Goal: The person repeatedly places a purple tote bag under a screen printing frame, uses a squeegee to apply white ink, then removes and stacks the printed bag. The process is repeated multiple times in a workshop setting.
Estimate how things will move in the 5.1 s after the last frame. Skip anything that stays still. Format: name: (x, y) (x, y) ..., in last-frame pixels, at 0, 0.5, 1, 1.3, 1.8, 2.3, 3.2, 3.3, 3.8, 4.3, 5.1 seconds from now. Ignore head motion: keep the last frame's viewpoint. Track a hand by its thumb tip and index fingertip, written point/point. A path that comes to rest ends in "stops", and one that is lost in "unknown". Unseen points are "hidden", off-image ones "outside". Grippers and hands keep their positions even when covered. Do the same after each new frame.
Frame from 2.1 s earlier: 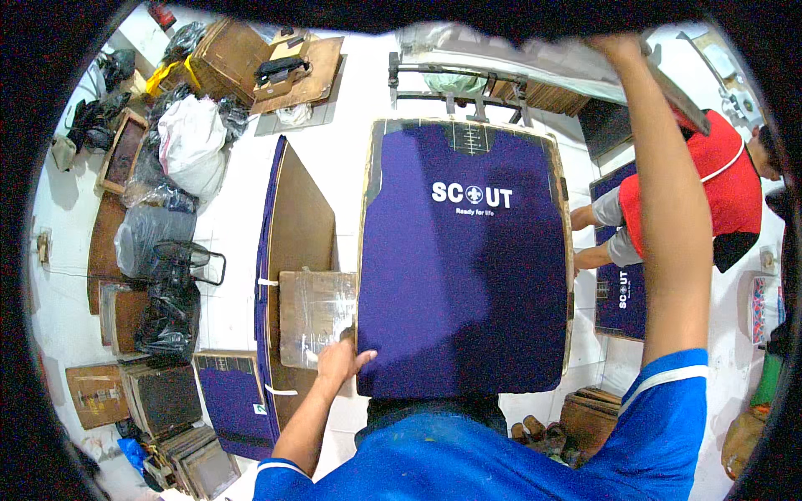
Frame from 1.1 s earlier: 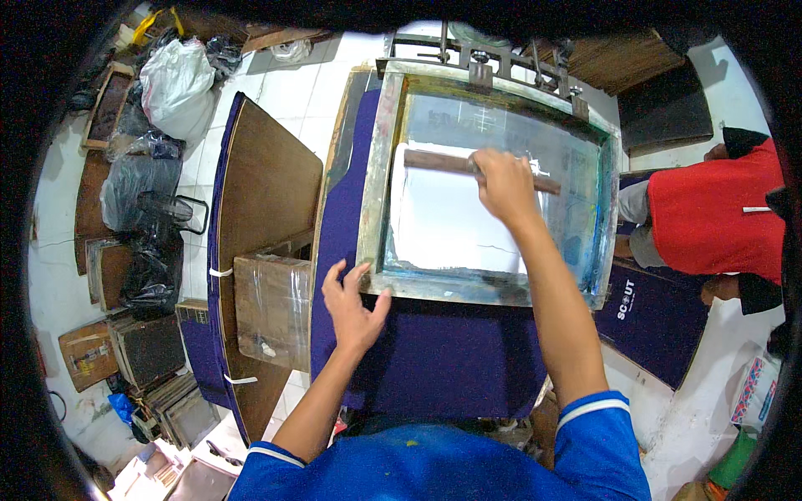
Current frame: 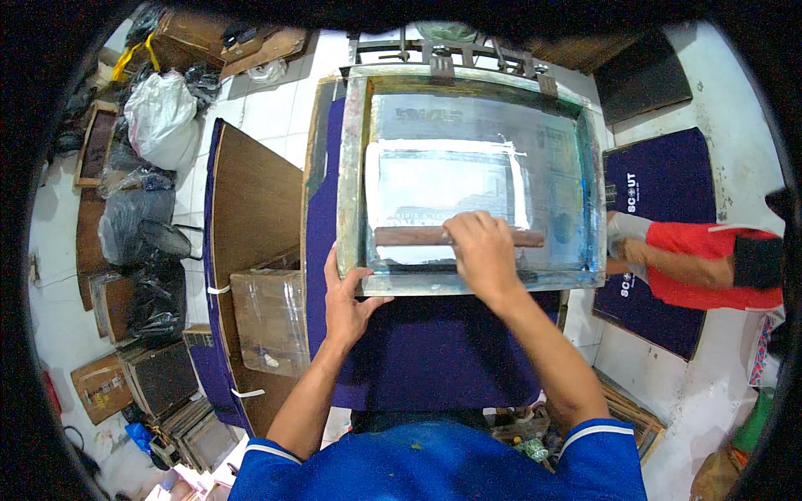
screen printing frame: (474, 182) (463, 178) (464, 175) (443, 173) (513, 47) outside outside outside outside (683, 84) (751, 138)
wooden squeegee: (460, 237) (459, 217) (462, 242) (476, 253) hidden hidden hidden hidden hidden (752, 119) hidden
purple SCOUT fabric on board: hidden hidden hidden hidden (214, 298) (229, 255) (238, 319) (278, 307) (282, 279) (291, 292) (438, 262)
left hand: (387, 297)/(370, 272) (387, 302)/(338, 245) (389, 303)/(325, 238) (391, 298)/(296, 208) (224, 225)/(216, 216) (224, 271)/(224, 268) (272, 455)/(255, 446) (339, 431)/(325, 415) (275, 393)/(289, 400) (214, 408)/(223, 423) (335, 363)/(309, 345)
right hand: (461, 236)/(453, 227) (458, 220)/(458, 202) (466, 249)/(452, 229) (471, 262)/(506, 231) unknown

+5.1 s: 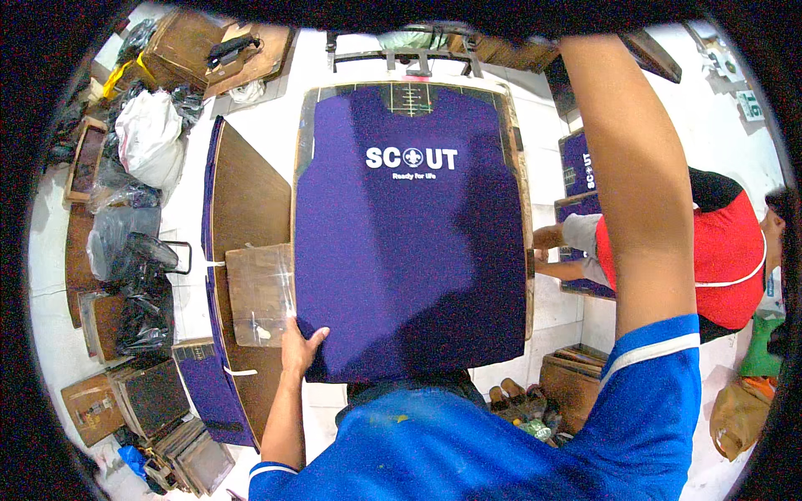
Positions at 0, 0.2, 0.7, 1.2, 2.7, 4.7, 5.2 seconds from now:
screen printing frame: (601, 41) (559, 22) outside (425, 148) (429, 153) hidden hidden
wooden squeegee: (633, 45) (619, 21) outside (425, 192) (426, 191) hidden hidden
left hand: (325, 331)/(299, 318) (328, 330)/(301, 319) (323, 300)/(295, 295) (367, 237)/(375, 242) (370, 255)/(355, 230) (242, 382)/(249, 380) (241, 380)/(240, 382)
right hand: outside outside outside (419, 198)/(415, 186) (426, 195)/(418, 183) unknown

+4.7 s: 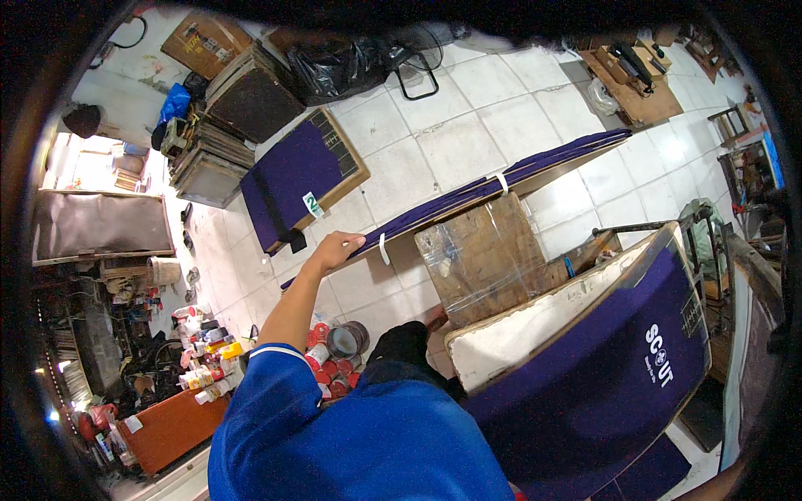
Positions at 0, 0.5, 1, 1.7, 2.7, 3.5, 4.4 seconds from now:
screen printing frame: hidden hidden (748, 357) (705, 492) (717, 489) (735, 426) (643, 354)
wooden squeegee: hidden hidden hidden (706, 496) hidden hidden (618, 368)
purple SCOUT fabric on board: (420, 215) (402, 211) (456, 181) (569, 366) (573, 359) (579, 355) (583, 364)
left hand: (361, 240)/(363, 242) (359, 235)/(354, 232) (322, 221)/(311, 204) (447, 414)/(472, 414) (458, 317)/(437, 302) (465, 322)/(439, 304) (566, 332)/(556, 338)

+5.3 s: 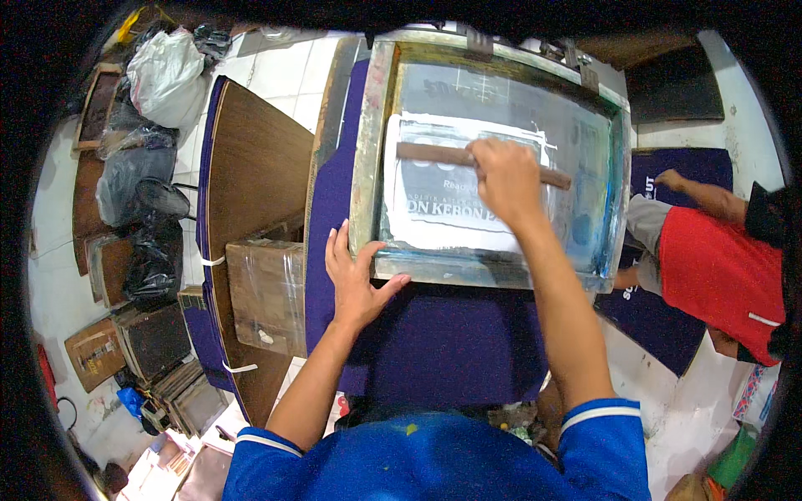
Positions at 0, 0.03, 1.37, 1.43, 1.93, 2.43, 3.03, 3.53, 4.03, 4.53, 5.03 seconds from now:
screen printing frame: (494, 163) (492, 164) (495, 163) (495, 164) (585, 22) outside outside outside outside outside outside
wooden squeegee: (484, 162) (482, 174) (485, 194) (483, 232) (718, 100) hidden hidden hidden hidden hidden hidden
purple SCOUT fabric on board: hidden hidden hidden hidden (150, 279) (216, 225) (216, 208) (147, 308) (272, 286) (262, 310) (262, 310)
white fabric strip: (213, 262) (213, 262) (213, 262) (213, 262) (213, 262) (213, 262) (211, 253) (140, 377) (294, 355) outside (407, 423)
left hand: (403, 277)/(382, 245) (403, 279)/(382, 246) (400, 287)/(336, 209) (400, 286)/(335, 207) (422, 253)/(200, 55) (224, 253)/(236, 247) (220, 239)/(213, 222) (150, 365)/(153, 367) (388, 393)/(384, 372) unknown
right hand: (487, 164)/(476, 154) (486, 179)/(475, 169) (491, 199)/(478, 179) (490, 245)/(475, 222) (695, 65)/(713, 67) unknown

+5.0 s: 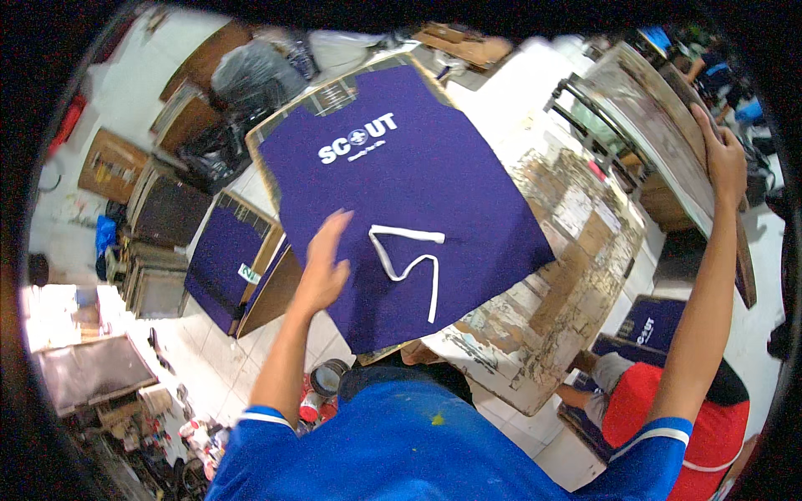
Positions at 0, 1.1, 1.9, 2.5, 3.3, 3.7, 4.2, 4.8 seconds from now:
screen printing frame: (664, 138) (737, 287) (747, 265) (710, 204) (601, 210) (575, 222) stops
wooden squeegee: (727, 182) (742, 295) (752, 265) (753, 230) (591, 239) (571, 220) (555, 250) (551, 257)
purple SCOUT fabric on board: (401, 207) (480, 264) (510, 273) (512, 268) stops
left hand: (342, 264)/(345, 219) (360, 237)/(348, 247) (406, 277)/(389, 249) (415, 276)/(392, 250) (533, 234)/(524, 220) (464, 257)/(456, 255) (494, 261)/(490, 225) (479, 262)/(484, 236)
right hand: (695, 112)/(710, 137) (686, 103)/(704, 135) (689, 79)/(713, 127) (702, 83)/(724, 133) (569, 233)/(596, 239) (571, 225)/(568, 215) (555, 254)/(554, 246) (550, 259)/(551, 243)

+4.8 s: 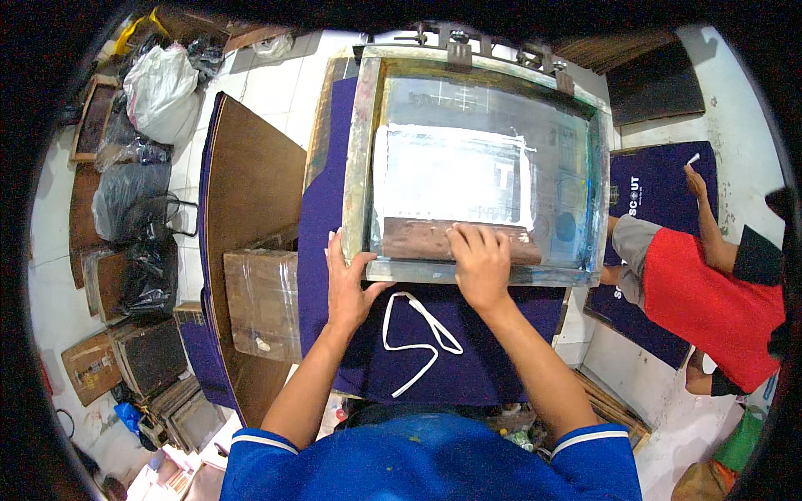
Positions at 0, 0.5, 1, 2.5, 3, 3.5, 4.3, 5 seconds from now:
screen printing frame: (480, 169) (478, 172) (479, 172) hidden outside outside (551, 0) (691, 84)
wooden squeegee: (461, 242) (475, 216) (470, 123) hidden hidden hidden hidden hidden
purple SCOUT fabric on board: hidden hidden hidden (244, 345) (238, 337) (160, 366) (291, 289) (361, 262)
left hand: (387, 283)/(372, 256) (388, 290)/(364, 247) (387, 291)/(333, 223) (244, 374)/(250, 372) (244, 374)/(245, 374) (183, 440)/(177, 435) (288, 412)/(297, 419) (263, 376)/(264, 383)
right hand: (463, 243)/(450, 227) (474, 221)/(468, 206) (459, 129)/(465, 115) unknown

